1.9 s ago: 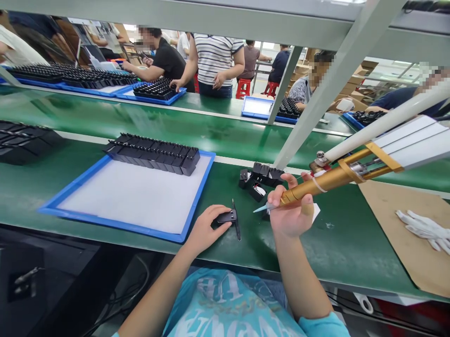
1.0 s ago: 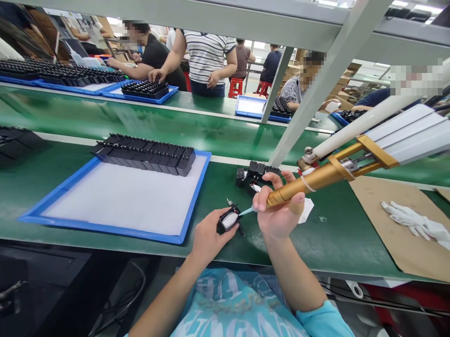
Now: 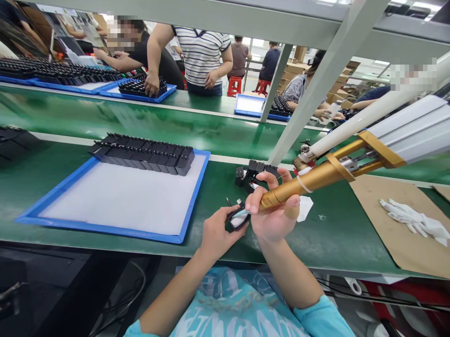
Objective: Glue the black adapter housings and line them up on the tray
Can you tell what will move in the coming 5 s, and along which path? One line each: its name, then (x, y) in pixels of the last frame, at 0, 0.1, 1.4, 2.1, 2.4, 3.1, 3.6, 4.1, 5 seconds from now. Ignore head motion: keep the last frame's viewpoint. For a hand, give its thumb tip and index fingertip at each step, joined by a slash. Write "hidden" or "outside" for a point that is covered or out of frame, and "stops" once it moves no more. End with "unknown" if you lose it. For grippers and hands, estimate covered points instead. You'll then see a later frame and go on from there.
gold glue dispenser with blue nozzle: (325, 172) (325, 173) (330, 171) (330, 171) (326, 172) (316, 179) (324, 171) stops
black adapter housing: (237, 218) (237, 217) (223, 219) (222, 220) (220, 219) (153, 187) (86, 156) (93, 162) (93, 162)
black adapter housing: hidden hidden hidden (246, 133) (246, 133) (246, 133) (246, 133) (246, 133) (223, 213)
left hand: (243, 221)/(237, 209) (244, 221)/(237, 209) (227, 219)/(232, 212) (218, 204)/(223, 203) (215, 199)/(225, 203) (154, 185)/(143, 170) (99, 161)/(80, 145) (236, 142)/(229, 129) (215, 231)/(214, 199)
right hand: (297, 193)/(280, 174) (295, 193)/(278, 180) (309, 189)/(296, 170) (310, 189)/(303, 171) (310, 188)/(304, 170) (312, 189)/(301, 169) (307, 188)/(299, 168) (306, 188)/(300, 173) (307, 189)/(302, 174)

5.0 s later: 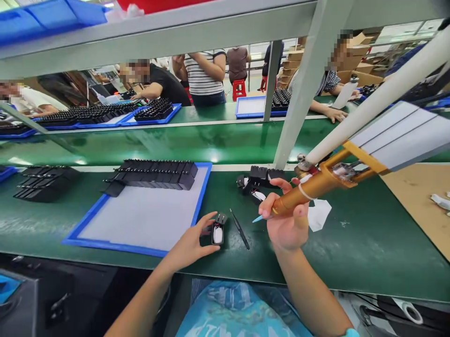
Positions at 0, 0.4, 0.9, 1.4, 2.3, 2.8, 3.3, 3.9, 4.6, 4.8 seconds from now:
gold glue dispenser with blue nozzle: (320, 183) (318, 181) (305, 182) (302, 191) (301, 189) (302, 191) (310, 183) (317, 182) stops
black adapter housing: (217, 231) (213, 239) (214, 242) (216, 245) (223, 241) (226, 241) (220, 239) (224, 232) (227, 240) (230, 239)
left hand: (217, 247)/(216, 212) (225, 248)/(222, 218) (223, 243)/(217, 228) (230, 240)/(223, 229) (236, 239)/(231, 224) (242, 238)/(234, 225) (230, 240)/(225, 228) (227, 228)/(230, 221) (229, 237)/(230, 229) (229, 235)/(236, 233)
right hand: (299, 203)/(294, 185) (296, 203)/(292, 182) (280, 206)/(271, 183) (281, 216)/(264, 190) (280, 216)/(266, 187) (278, 219)/(263, 196) (296, 210)/(279, 186) (297, 205)/(288, 188) stops

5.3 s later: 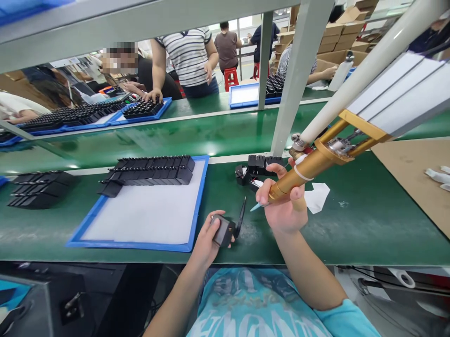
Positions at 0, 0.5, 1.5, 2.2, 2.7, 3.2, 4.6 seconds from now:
gold glue dispenser with blue nozzle: (316, 162) (318, 159) (315, 159) (313, 160) (317, 163) (318, 160) (309, 172)
black adapter housing: (224, 231) (216, 237) (118, 185) (121, 188) stops
black adapter housing: (241, 174) (241, 174) (241, 174) (241, 172) (217, 211) (213, 229) (226, 232)
left hand: (220, 217)/(223, 212) (206, 224)/(217, 215) (126, 187)/(115, 177) (248, 184)/(245, 157) (227, 213)/(215, 198) (215, 231)/(212, 222) (230, 238)/(226, 222)
right hand: (294, 186)/(291, 167) (294, 184)/(288, 169) (291, 184)/(284, 167) (290, 186)/(285, 170) (292, 190)/(284, 174) (290, 187)/(285, 172) (277, 203)/(266, 176)

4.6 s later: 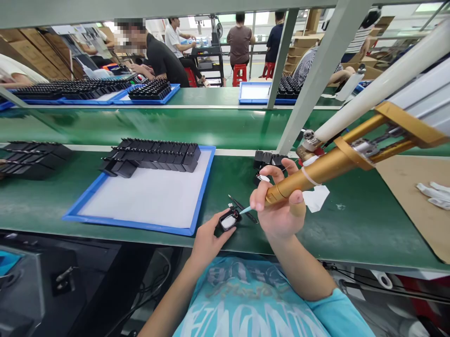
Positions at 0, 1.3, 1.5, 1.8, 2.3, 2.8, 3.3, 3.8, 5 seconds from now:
black adapter housing: (229, 221) (242, 212) (243, 211) (231, 210) (234, 206) (243, 205) (234, 205) (224, 197) (148, 172)
left hand: (232, 227)/(230, 212) (246, 218)/(241, 204) (246, 217)/(241, 203) (232, 216)/(229, 204) (232, 207)/(234, 198) (239, 212)/(241, 204) (218, 194)/(233, 193) (212, 194)/(226, 188) (161, 173)/(155, 167)
right hand: (298, 189)/(288, 164) (294, 190)/(279, 173) (303, 191)/(284, 168) (317, 185)/(293, 161) (314, 180)/(298, 159) (319, 181)/(302, 159) (318, 178)/(313, 158) (317, 177)/(313, 158) (313, 177)/(310, 158)

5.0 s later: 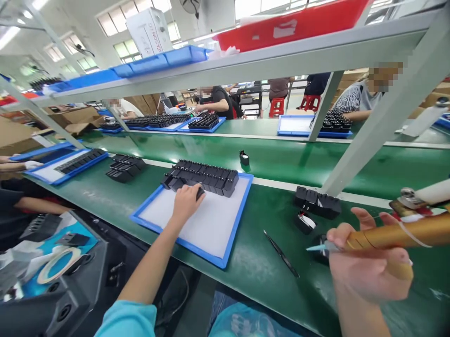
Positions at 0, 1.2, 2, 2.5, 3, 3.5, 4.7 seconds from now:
gold glue dispenser with blue nozzle: (420, 233) (442, 229) (441, 230) (444, 231) (447, 240) (449, 240) (439, 228)
black adapter housing: (244, 158) (242, 151) (282, 253) (276, 251) (282, 256) (283, 258) (267, 247)
left hand: (205, 195)/(201, 188) (246, 147)/(243, 141) (284, 261)/(286, 232) (280, 259)/(283, 241) (292, 266)/(287, 250) (294, 267)/(287, 252) (275, 254)/(271, 237)
right hand: (397, 246)/(386, 216) (410, 250)/(388, 221) (405, 249)/(390, 220) (403, 250)/(391, 226) (406, 261)/(377, 220) (409, 263)/(374, 226) (402, 252)/(372, 213)

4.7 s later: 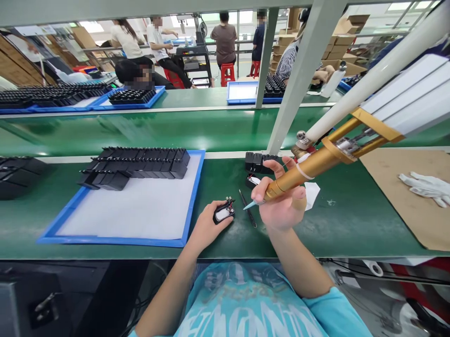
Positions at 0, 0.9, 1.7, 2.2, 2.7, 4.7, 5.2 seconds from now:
black adapter housing: (224, 213) (226, 208) (227, 211) (222, 219) (220, 222) (105, 183) (108, 183)
left hand: (230, 217)/(226, 204) (225, 211)/(230, 197) (230, 211)/(229, 198) (214, 205)/(224, 195) (209, 212)/(218, 197) (125, 184)/(81, 184) (126, 186)/(117, 195)
right hand: (300, 185)/(285, 160) (305, 186)/(291, 162) (302, 185)/(294, 163) (302, 183)/(298, 162) (300, 183)/(296, 160) unknown

